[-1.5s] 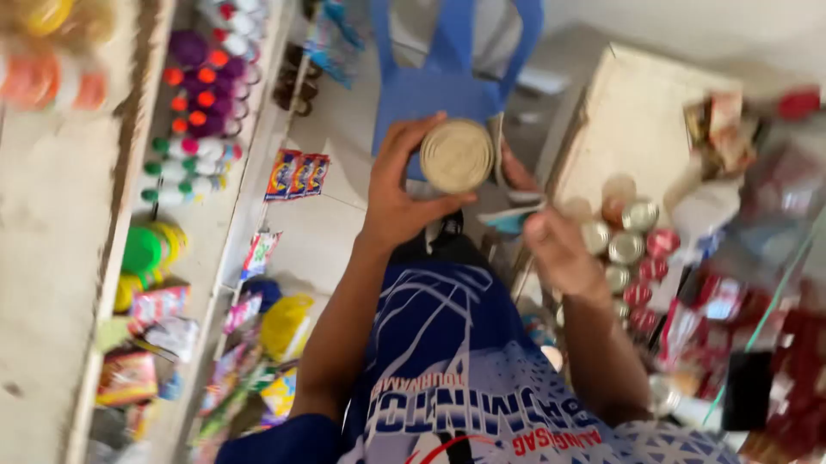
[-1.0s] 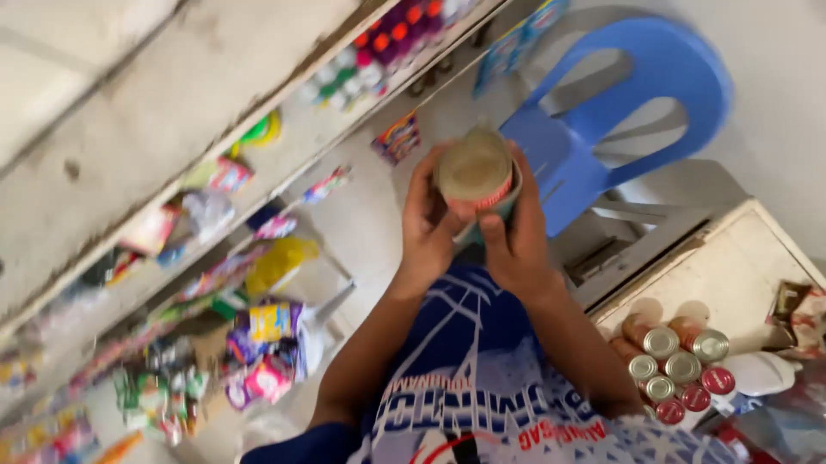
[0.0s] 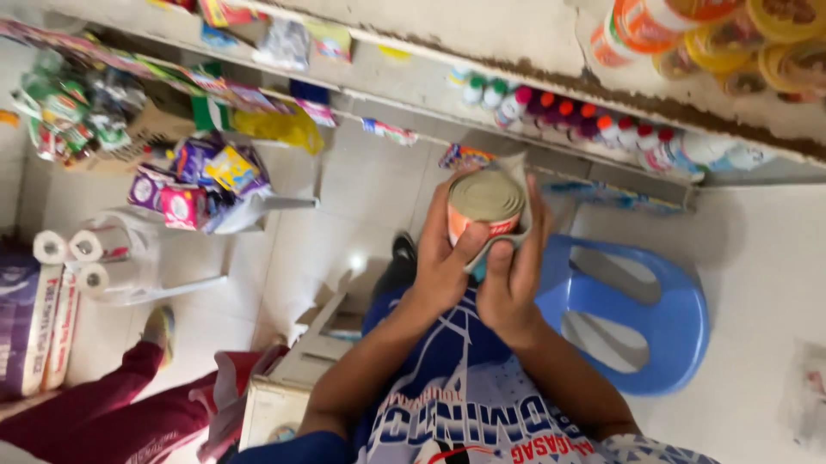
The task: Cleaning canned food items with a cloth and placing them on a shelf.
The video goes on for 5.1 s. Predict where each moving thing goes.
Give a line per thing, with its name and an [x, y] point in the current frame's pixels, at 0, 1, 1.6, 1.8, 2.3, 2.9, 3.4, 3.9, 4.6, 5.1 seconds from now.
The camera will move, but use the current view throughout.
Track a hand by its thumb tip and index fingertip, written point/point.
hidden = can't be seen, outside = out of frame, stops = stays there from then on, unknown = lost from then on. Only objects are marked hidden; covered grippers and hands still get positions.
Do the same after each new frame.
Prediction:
orange Holiday food can: [485, 210] [383, 212] [372, 201] [397, 201] [391, 235] [394, 258] [392, 261] [415, 249] [413, 207] [384, 195]
teal and grey cloth: [514, 226] [416, 206] [408, 227] [434, 206] [413, 231] [395, 223] [400, 233] [439, 224] [475, 236] [475, 209]
left hand: [486, 228]/[475, 172] [381, 222]/[376, 172] [360, 205]/[365, 157] [400, 227]/[388, 153] [423, 279]/[395, 185] [420, 298]/[411, 225] [412, 284]/[416, 244] [452, 280]/[408, 205] [449, 249]/[388, 170] [396, 224]/[355, 153]
right hand: [498, 236]/[527, 181] [404, 226]/[424, 165] [388, 247]/[422, 191] [415, 223]/[447, 164] [416, 244]/[392, 188] [403, 246]/[384, 224] [403, 272]/[403, 254] [433, 223]/[438, 206] [518, 209]/[482, 207] [532, 186]/[479, 158]

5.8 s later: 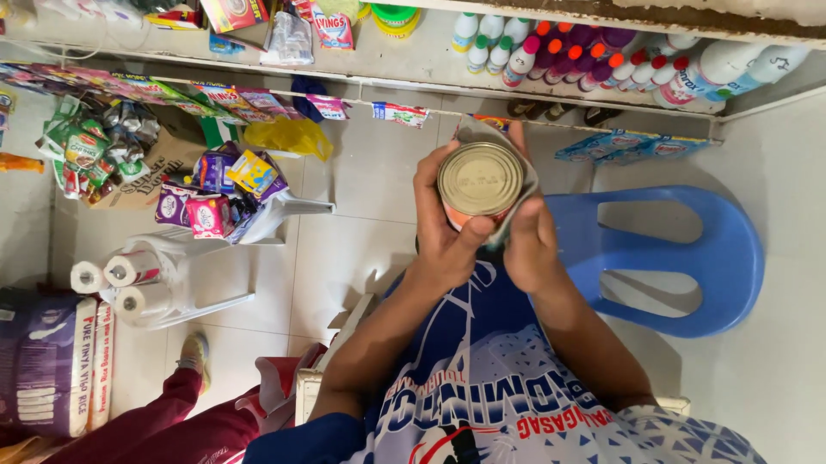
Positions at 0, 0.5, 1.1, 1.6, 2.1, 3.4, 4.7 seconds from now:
orange Holiday food can: [480, 184] [489, 202] [464, 173] [459, 179] [452, 189] [446, 190] [452, 177]
teal and grey cloth: [519, 193] [525, 220] [489, 196] [504, 181] [502, 172] [486, 196] [490, 189]
left hand: [489, 222]/[450, 142] [480, 227]/[474, 148] [477, 189]/[444, 131] [477, 208]/[435, 132] [437, 199]/[440, 141] [421, 201]/[437, 138] [446, 201]/[417, 133]
right hand: [532, 204]/[513, 131] [544, 208]/[524, 130] [480, 204]/[496, 142] [491, 188]/[496, 136] [500, 187]/[489, 148] [473, 214]/[482, 148] [483, 205]/[485, 138]

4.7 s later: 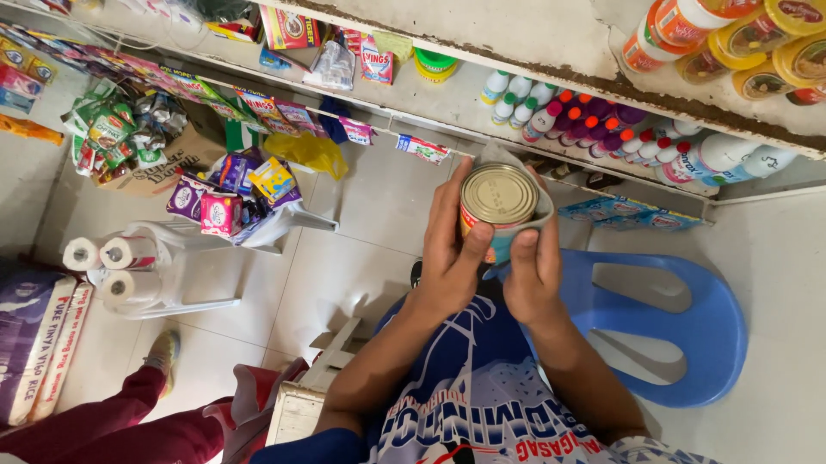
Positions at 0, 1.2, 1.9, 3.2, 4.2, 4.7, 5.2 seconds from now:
orange Holiday food can: [497, 204] [529, 237] [526, 235] [494, 205] [494, 225] [505, 226] [505, 225]
teal and grey cloth: [529, 219] [574, 259] [578, 244] [527, 219] [518, 242] [531, 241] [535, 242]
left hand: [490, 224]/[468, 159] [513, 275]/[525, 177] [505, 267]/[511, 194] [487, 218]/[481, 174] [466, 220]/[485, 192] [471, 217]/[502, 189] [470, 222]/[503, 184]
right hand: [523, 233]/[529, 173] [490, 256]/[561, 187] [544, 263]/[581, 199] [510, 231]/[537, 179] [513, 263]/[532, 188] [525, 265]/[549, 187] [520, 264]/[549, 199]

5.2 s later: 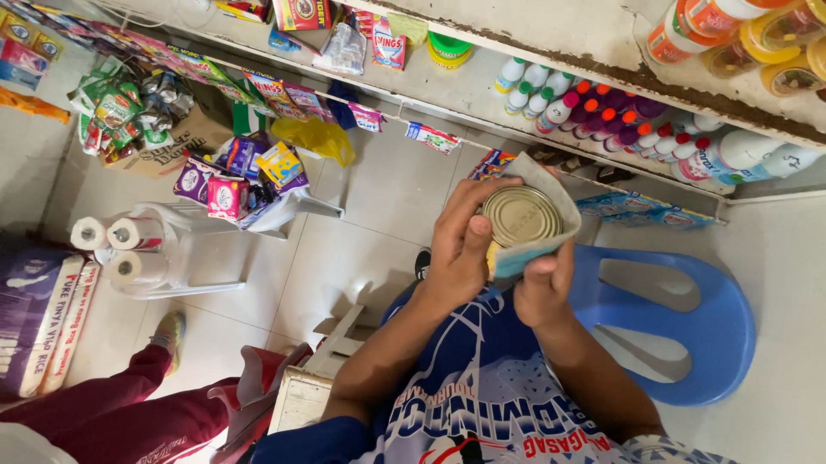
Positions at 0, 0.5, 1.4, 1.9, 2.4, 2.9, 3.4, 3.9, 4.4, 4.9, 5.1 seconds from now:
orange Holiday food can: [519, 220] [505, 215] [496, 207] [498, 216] [503, 216] [505, 218] [496, 209] [494, 209] [518, 234] [520, 226] [521, 225]
teal and grey cloth: [547, 238] [519, 248] [511, 248] [514, 251] [528, 246] [527, 246] [513, 245] [510, 245] [569, 228] [550, 224] [551, 221]
left hand: [483, 216]/[518, 178] [459, 201]/[504, 173] [454, 197]/[486, 165] [454, 206]/[489, 174] [468, 203]/[498, 173] [465, 204]/[500, 178] [458, 199]/[486, 169] [455, 199]/[480, 166] [481, 218]/[516, 194] [566, 282]/[516, 175] [567, 274]/[521, 175]
right hand: [531, 260]/[563, 195] [482, 274]/[546, 185] [497, 265]/[535, 184] [517, 263]/[540, 180] [518, 254]/[551, 189] [541, 256]/[537, 177] [506, 254]/[529, 184] [503, 252]/[527, 202] [591, 258]/[556, 162] [592, 257]/[563, 158] [574, 266]/[553, 166]

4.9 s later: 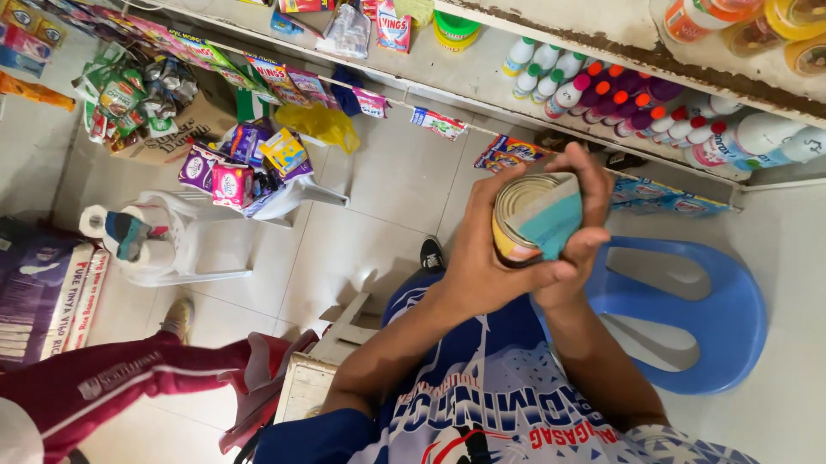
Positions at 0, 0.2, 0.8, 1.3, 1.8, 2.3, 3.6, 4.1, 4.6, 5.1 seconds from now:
orange Holiday food can: [523, 219] [525, 218] [495, 198] [494, 191] [486, 190] [487, 188] [539, 215] [525, 207] [562, 235] [523, 192]
teal and grey cloth: [555, 217] [556, 214] [523, 188] [521, 185] [513, 187] [514, 186] [550, 158] [551, 257] [558, 167] [575, 219]
left hand: [571, 276]/[519, 165] [572, 268]/[524, 165] [535, 224]/[488, 151] [486, 215]/[483, 151] [466, 208]/[477, 153] [463, 197]/[481, 150] [563, 257]/[524, 164] [555, 248]/[502, 158] [568, 272]/[542, 188] [551, 237]/[493, 146]
right hand: [599, 251]/[568, 146] [579, 261]/[558, 156] [525, 219]/[552, 172] [538, 217]/[534, 158] [511, 229]/[524, 162] [516, 219]/[528, 158] [592, 187]/[548, 193] [574, 203]/[548, 197] [585, 215]/[570, 228] [593, 211]/[582, 191]

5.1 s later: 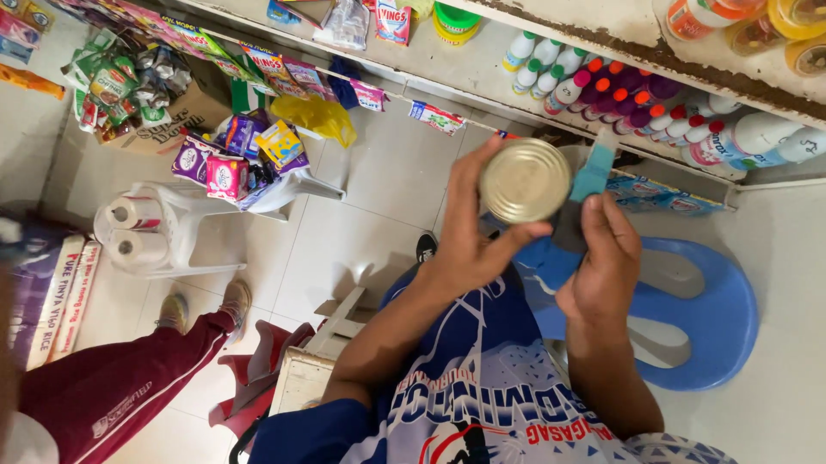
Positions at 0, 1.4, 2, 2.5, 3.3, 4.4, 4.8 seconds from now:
orange Holiday food can: [524, 183] [523, 215] [525, 195] [537, 202] [524, 183] [526, 219] [539, 191]
teal and grey cloth: [574, 213] [584, 213] [571, 220] [583, 233] [554, 224] [575, 191] [591, 172]
left hand: [551, 229]/[494, 136] [531, 270]/[509, 152] [495, 206]/[488, 143] [546, 245]/[531, 157] [526, 217]/[503, 147] [524, 253]/[517, 179] [537, 232]/[512, 155]
right hand: [592, 204]/[582, 184] [543, 252]/[579, 203] [535, 212]/[572, 161] [546, 219]/[577, 172] [524, 222]/[576, 164] [596, 239]/[566, 191] [586, 214]/[577, 173]

